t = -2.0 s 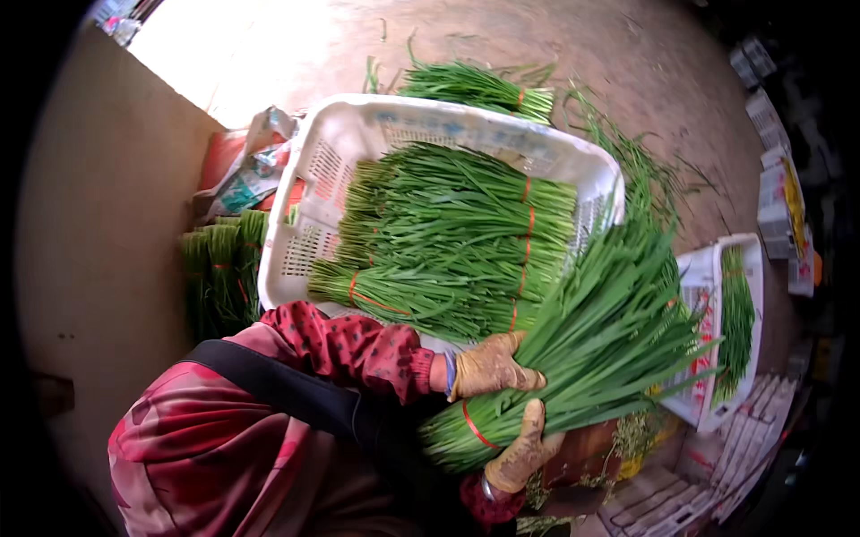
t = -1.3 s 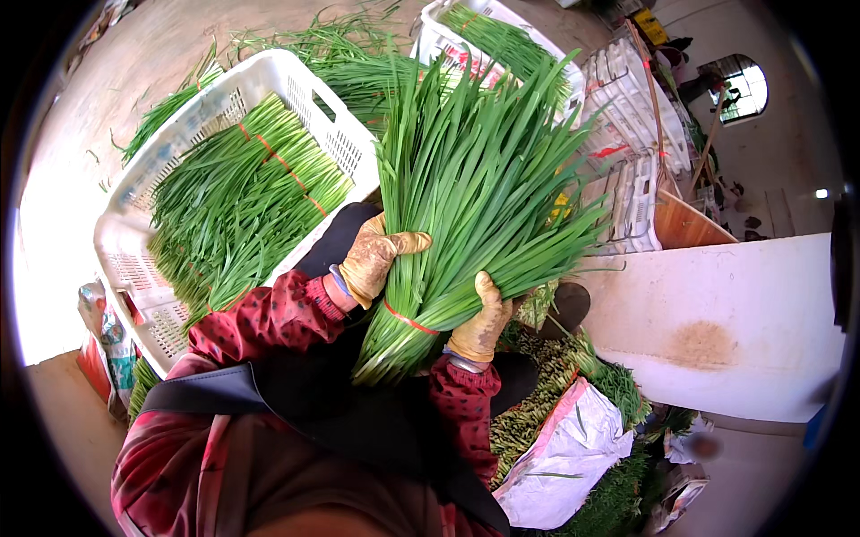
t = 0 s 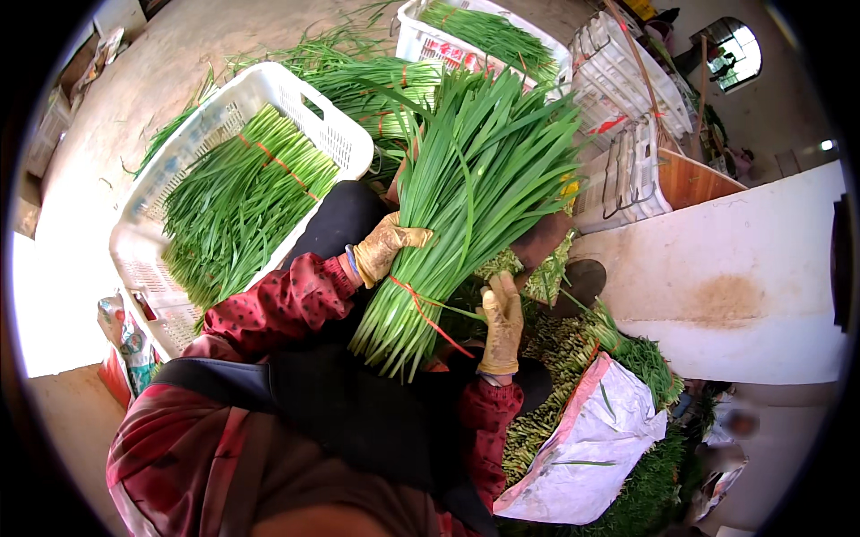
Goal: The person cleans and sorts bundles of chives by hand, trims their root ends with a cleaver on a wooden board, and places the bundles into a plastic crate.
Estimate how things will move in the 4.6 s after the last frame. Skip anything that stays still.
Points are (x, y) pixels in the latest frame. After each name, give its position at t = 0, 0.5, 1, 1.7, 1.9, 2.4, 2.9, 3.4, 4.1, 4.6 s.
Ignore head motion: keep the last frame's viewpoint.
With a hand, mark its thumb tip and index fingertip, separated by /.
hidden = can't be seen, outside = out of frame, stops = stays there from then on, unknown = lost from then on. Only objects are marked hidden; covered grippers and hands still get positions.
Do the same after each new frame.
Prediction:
chive bundle tied with red band: (457, 208) (451, 232) (441, 221) (455, 232) (453, 222) (472, 228) (465, 219) (453, 225) (451, 224) (478, 253)
left hand: (432, 238)/(440, 226) (436, 259)/(445, 225) (438, 258)/(436, 223) (439, 269)/(444, 230) (429, 250)/(441, 229) (462, 261)/(450, 205) (448, 250)/(455, 224) (433, 245)/(440, 223) (433, 223)/(439, 205) (473, 274)/(478, 251)
right hand: (488, 294)/(508, 272) (469, 273)/(458, 254) (491, 223)/(492, 201) (585, 220)/(577, 222) (550, 288)/(564, 281) (439, 263)/(470, 241) (461, 236)/(486, 222) (472, 249)/(501, 236) (529, 305)/(530, 299) (565, 206)/(562, 182)

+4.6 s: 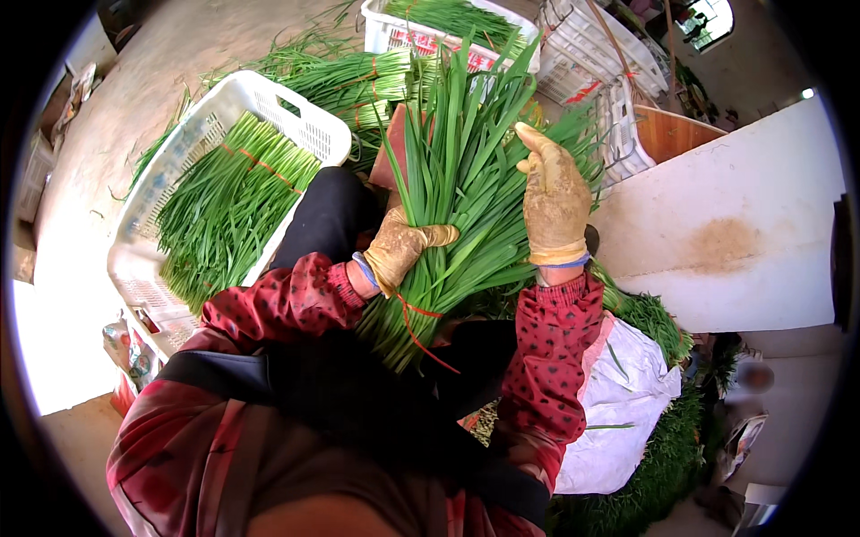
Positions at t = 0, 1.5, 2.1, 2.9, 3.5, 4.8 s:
chive bundle tied with red band: (457, 215) (448, 206) (451, 201) (455, 220) (459, 231) (479, 221)
left hand: (454, 235)/(457, 213) (432, 205)/(444, 195) (423, 196)/(429, 178) (427, 233)/(435, 210) (447, 241)/(455, 221) (459, 212)/(469, 192)
right hand: (533, 154)/(525, 131) (641, 199)/(636, 196) (452, 231)/(478, 216) (482, 257)/(490, 242) (522, 239)/(518, 215) (494, 259)/(497, 244)

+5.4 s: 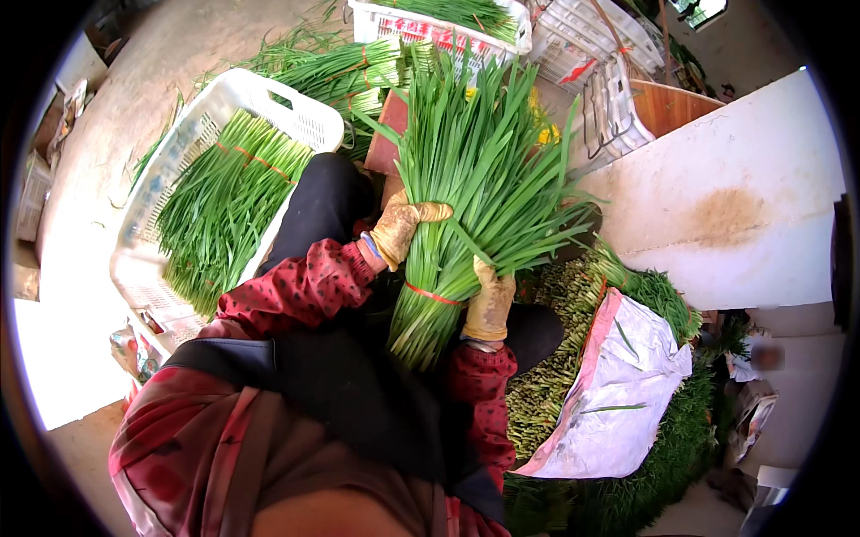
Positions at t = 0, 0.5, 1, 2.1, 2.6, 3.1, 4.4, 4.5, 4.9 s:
chive bundle tied with red band: (464, 201) (512, 199) (474, 245) (421, 115) (404, 137) (399, 137) (394, 147) (394, 142) (394, 134)
rusty cleaver: hidden hidden hidden (522, 180) (540, 174) (562, 161) (502, 153) (512, 165) (516, 187)
left hand: (449, 206)/(455, 187) (465, 158)/(492, 168) (496, 244)/(520, 169) (458, 165)/(504, 133) (447, 183)/(475, 137) (459, 188)/(477, 144) (464, 182)/(474, 161) (461, 187)/(478, 155) (427, 175)/(462, 129)
right hand: (485, 256)/(497, 239) (499, 239)/(536, 218) (516, 251)/(504, 220) (490, 226)/(503, 229) (512, 227)/(527, 225) (521, 231)/(532, 226) (492, 197)/(497, 204) (496, 204)/(497, 210) (492, 226)/(495, 230)

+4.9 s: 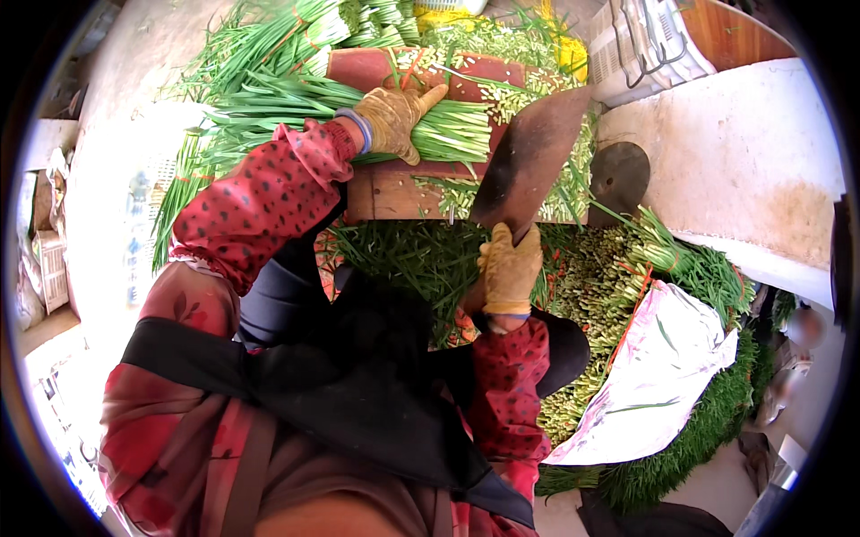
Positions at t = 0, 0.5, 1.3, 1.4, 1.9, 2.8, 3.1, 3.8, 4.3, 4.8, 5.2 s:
chive bundle tied with red band: (349, 114) (343, 127) (419, 116) (400, 133) (324, 121) (318, 127) (320, 136) (305, 140) (324, 130) (302, 137) (282, 138)
rusty cleaver: (531, 161) (544, 137) stops
left hand: (407, 155)/(444, 82) (398, 171)/(440, 93) (364, 249)/(371, 190) (350, 221)/(395, 159) (297, 142)/(335, 110) (297, 141)/(332, 115) (307, 165)/(333, 134) (282, 155)/(316, 131) (298, 155)/(339, 136) (304, 151)/(317, 129) (288, 143)/(292, 123)
right hand: (500, 220)/(506, 221) (535, 183)/(562, 178) (428, 234)/(481, 171) (404, 255)/(473, 177) (393, 300)/(399, 284) (446, 395)/(450, 391) (365, 280)/(385, 270) (416, 330)/(424, 322) (379, 327)/(385, 324) (350, 297)/(378, 292) (415, 334)/(433, 331)

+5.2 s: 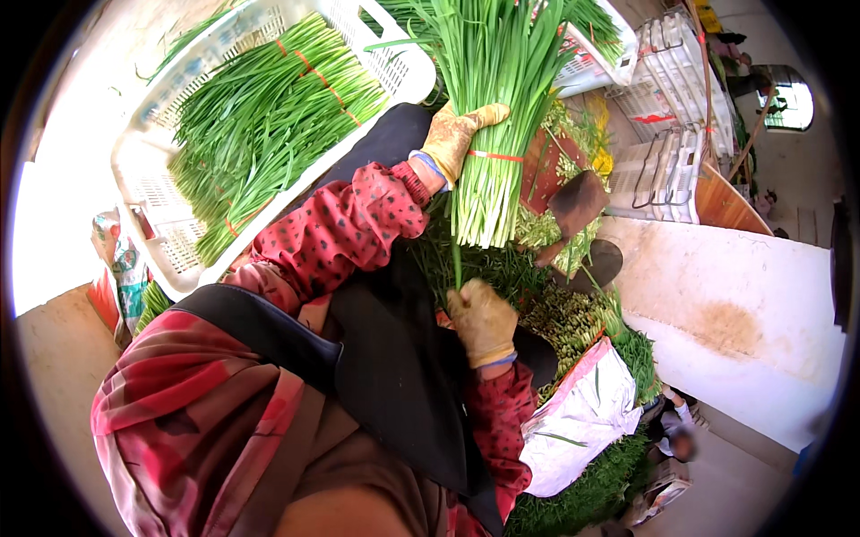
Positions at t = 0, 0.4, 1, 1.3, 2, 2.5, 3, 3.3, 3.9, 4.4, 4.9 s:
chive bundle tied with red band: (494, 101) (507, 102) (515, 106) (605, 163) (534, 132) (529, 121) (541, 134) (535, 136) (516, 94) (529, 104) (545, 116)
left hand: (509, 110)/(500, 97) (517, 111)/(502, 91) (542, 123)/(526, 96) (534, 122)/(543, 89) (524, 152)/(540, 167) (517, 141)/(530, 148) (528, 154)/(541, 151) (524, 161)/(535, 144) (495, 94)/(530, 114) (510, 114)/(533, 121) (528, 128)/(549, 122)
right hand: (457, 296)/(472, 299) (484, 222)/(509, 214) (482, 278)/(544, 246) (555, 243)/(574, 209) (507, 246)/(528, 234) (441, 346)/(452, 347) (493, 239)/(506, 242) (502, 226)/(505, 233) (474, 331)/(487, 324) (489, 230)/(497, 231) (498, 227)/(506, 232)

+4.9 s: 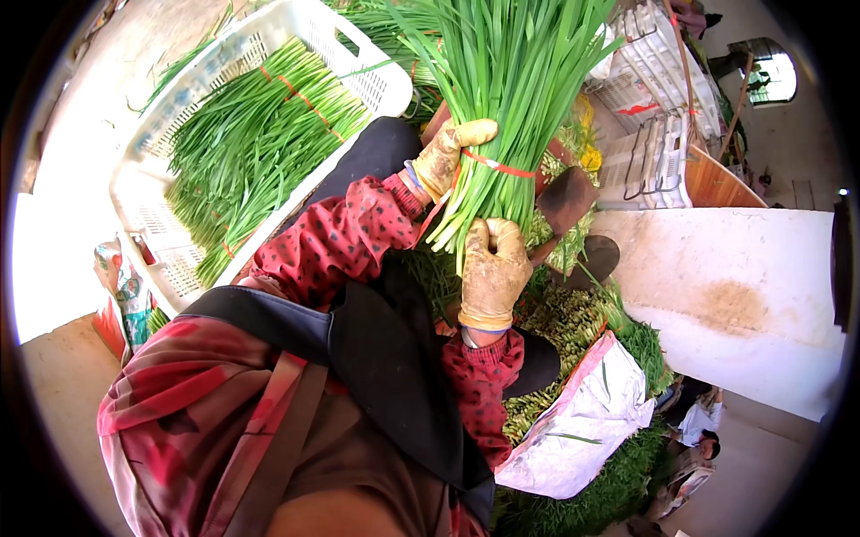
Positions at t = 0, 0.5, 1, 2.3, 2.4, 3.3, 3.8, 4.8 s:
chive bundle tied with red band: (504, 110) (480, 83) (499, 102) (501, 106) (496, 108) (477, 97) (475, 124) (492, 95)
left hand: (488, 124)/(510, 116) (464, 91)/(487, 95) (479, 108)/(496, 112) (482, 112)/(508, 120) (481, 112)/(505, 119) (484, 106)/(490, 110) (495, 140)/(505, 146) (531, 146)/(539, 118)
right hand: (473, 225)/(482, 228) (497, 270)/(507, 260) (447, 298)/(455, 298) (458, 228)/(471, 226) (450, 243)/(463, 243) (459, 327)/(469, 326) (492, 224)/(493, 215) (559, 131)/(562, 121)

